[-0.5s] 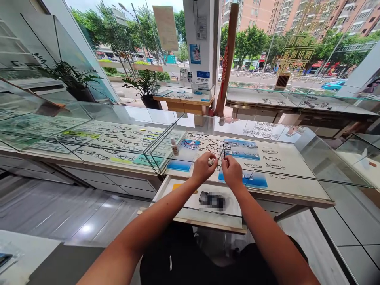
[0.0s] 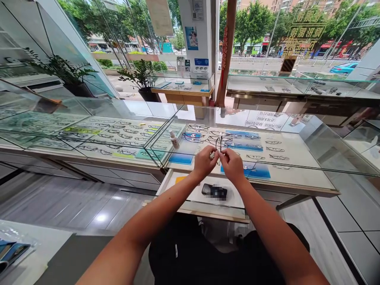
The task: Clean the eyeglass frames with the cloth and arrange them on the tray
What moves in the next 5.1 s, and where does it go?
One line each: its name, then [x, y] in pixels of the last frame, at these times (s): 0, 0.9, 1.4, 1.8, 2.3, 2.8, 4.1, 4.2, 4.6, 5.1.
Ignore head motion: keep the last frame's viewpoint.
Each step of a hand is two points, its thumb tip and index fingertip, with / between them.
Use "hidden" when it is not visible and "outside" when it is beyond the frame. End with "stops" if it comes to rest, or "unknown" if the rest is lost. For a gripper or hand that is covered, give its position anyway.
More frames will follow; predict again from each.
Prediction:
beige cleaning cloth: [212, 155] [209, 153] [209, 152] [209, 152] [200, 146] [208, 151] [159, 135] stops
small spray bottle: [175, 140] [175, 140] [175, 140] [175, 140] [175, 140] [175, 140] [175, 140] [175, 140] [177, 138] [212, 143]
left hand: [217, 152]/[216, 153] [218, 150]/[217, 154] [217, 149]/[216, 153] [218, 150]/[216, 153] [208, 141]/[207, 145] [219, 148]/[217, 152] [159, 128]/[154, 120] [167, 134]/[162, 124] [184, 140]/[181, 138] [210, 131]/[215, 144]
right hand: [220, 154]/[221, 158] [227, 149]/[230, 148] [227, 150]/[226, 153] [228, 150]/[228, 154] [236, 147]/[238, 151] [217, 155]/[216, 147] [223, 151]/[221, 150] [224, 150]/[222, 150] stops

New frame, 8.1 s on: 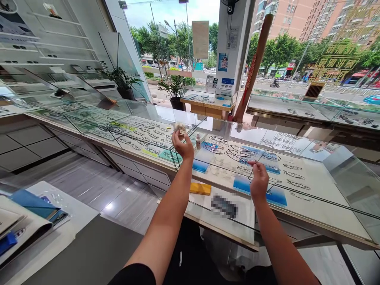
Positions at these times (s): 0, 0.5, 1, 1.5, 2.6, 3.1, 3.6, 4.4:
beige cleaning cloth: [180, 130] [240, 149] [228, 161] [228, 169] [235, 164] [239, 169] [236, 167] [236, 169]
left hand: [185, 136]/[181, 131] [226, 144]/[224, 144] [230, 147]/[225, 153] [236, 154]/[227, 160] [234, 152]/[237, 155] [237, 156]/[230, 161] [234, 151]/[230, 158] [234, 157]/[237, 145]

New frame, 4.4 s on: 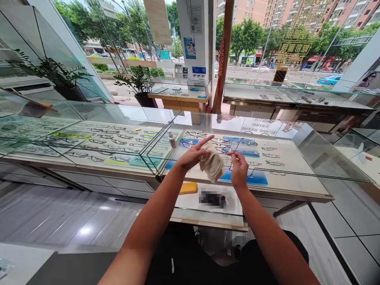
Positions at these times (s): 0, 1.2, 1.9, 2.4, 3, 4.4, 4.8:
thin black-framed eyeglasses: [230, 154] [226, 156] [218, 159] [220, 156] [219, 155] stops
beige cleaning cloth: [212, 165] [213, 166] [210, 166] [214, 161] [216, 157] [218, 154] [220, 155]
left hand: [211, 152]/[214, 138] [216, 150]/[215, 151] [219, 149]/[203, 150] [221, 150]/[213, 151] [214, 143]/[217, 145] [218, 146]/[218, 142] [219, 147]/[217, 150]
right hand: [233, 155]/[228, 156] [227, 157]/[222, 158] [221, 161]/[216, 166] stops

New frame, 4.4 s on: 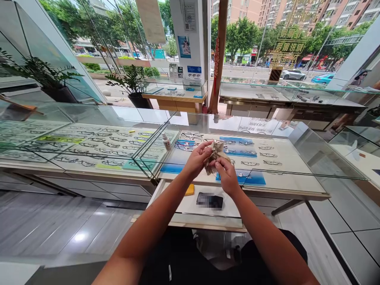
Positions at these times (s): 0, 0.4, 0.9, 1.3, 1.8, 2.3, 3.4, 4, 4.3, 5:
thin black-framed eyeglasses: [216, 156] [216, 156] [214, 158] [212, 161] [213, 160] [213, 159] [243, 151] [218, 167] [215, 157] [216, 158]
beige cleaning cloth: [214, 157] [216, 158] [221, 155] [221, 157] [217, 156] [218, 154] [219, 171] [216, 188] [218, 177] [214, 170]
left hand: [213, 149]/[214, 144] [215, 150]/[213, 152] [214, 158]/[214, 155] [212, 149]/[211, 155] [216, 159]/[216, 153] [211, 153]/[213, 154] [210, 152]/[217, 160] [215, 173]/[216, 178] [214, 166]/[216, 167] [220, 160]/[219, 162]
right hand: [216, 162]/[212, 167] [216, 162]/[212, 166] [215, 162]/[210, 168] [213, 164]/[206, 169] [214, 163]/[210, 169] [215, 163]/[210, 169] [236, 171]/[232, 173] [227, 169]/[227, 169] [225, 155]/[220, 153] [220, 153]/[219, 155]

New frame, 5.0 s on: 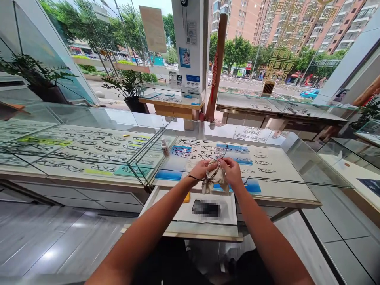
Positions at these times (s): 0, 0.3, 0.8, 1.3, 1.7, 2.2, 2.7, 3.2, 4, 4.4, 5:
beige cleaning cloth: [214, 177] [216, 175] [214, 176] [214, 178] [217, 177] [216, 172] [214, 167] [212, 171] stops
left hand: [220, 167]/[218, 169] [222, 171]/[220, 168] [221, 168]/[219, 168] [222, 172]/[220, 169] [220, 168]/[221, 167] [215, 160]/[214, 162] [210, 156]/[212, 157] [214, 166]/[215, 164] [215, 166]/[214, 161] [212, 157]/[211, 162] [212, 160]/[212, 163]
right hand: [220, 160]/[218, 162] [221, 160]/[219, 162] [219, 161]/[218, 163] [219, 162]/[218, 164] [221, 161]/[220, 163] [226, 159]/[225, 163] [220, 165]/[221, 170] [216, 169]/[218, 173] stops

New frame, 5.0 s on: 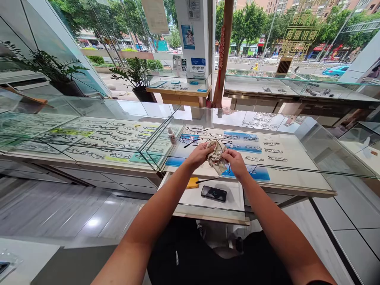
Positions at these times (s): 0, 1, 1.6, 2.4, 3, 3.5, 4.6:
thin black-framed eyeglasses: [220, 155] [220, 154] [224, 150] [236, 147] [237, 144] [234, 147] [223, 172]
beige cleaning cloth: [217, 157] [214, 157] [213, 161] [211, 167] [211, 154] hidden [213, 155]
right hand: [222, 155]/[223, 158] [220, 155]/[222, 159] [228, 150]/[228, 153] [240, 143]/[238, 144] [245, 141]/[243, 142] [246, 143]/[242, 142] [240, 189]/[232, 190]

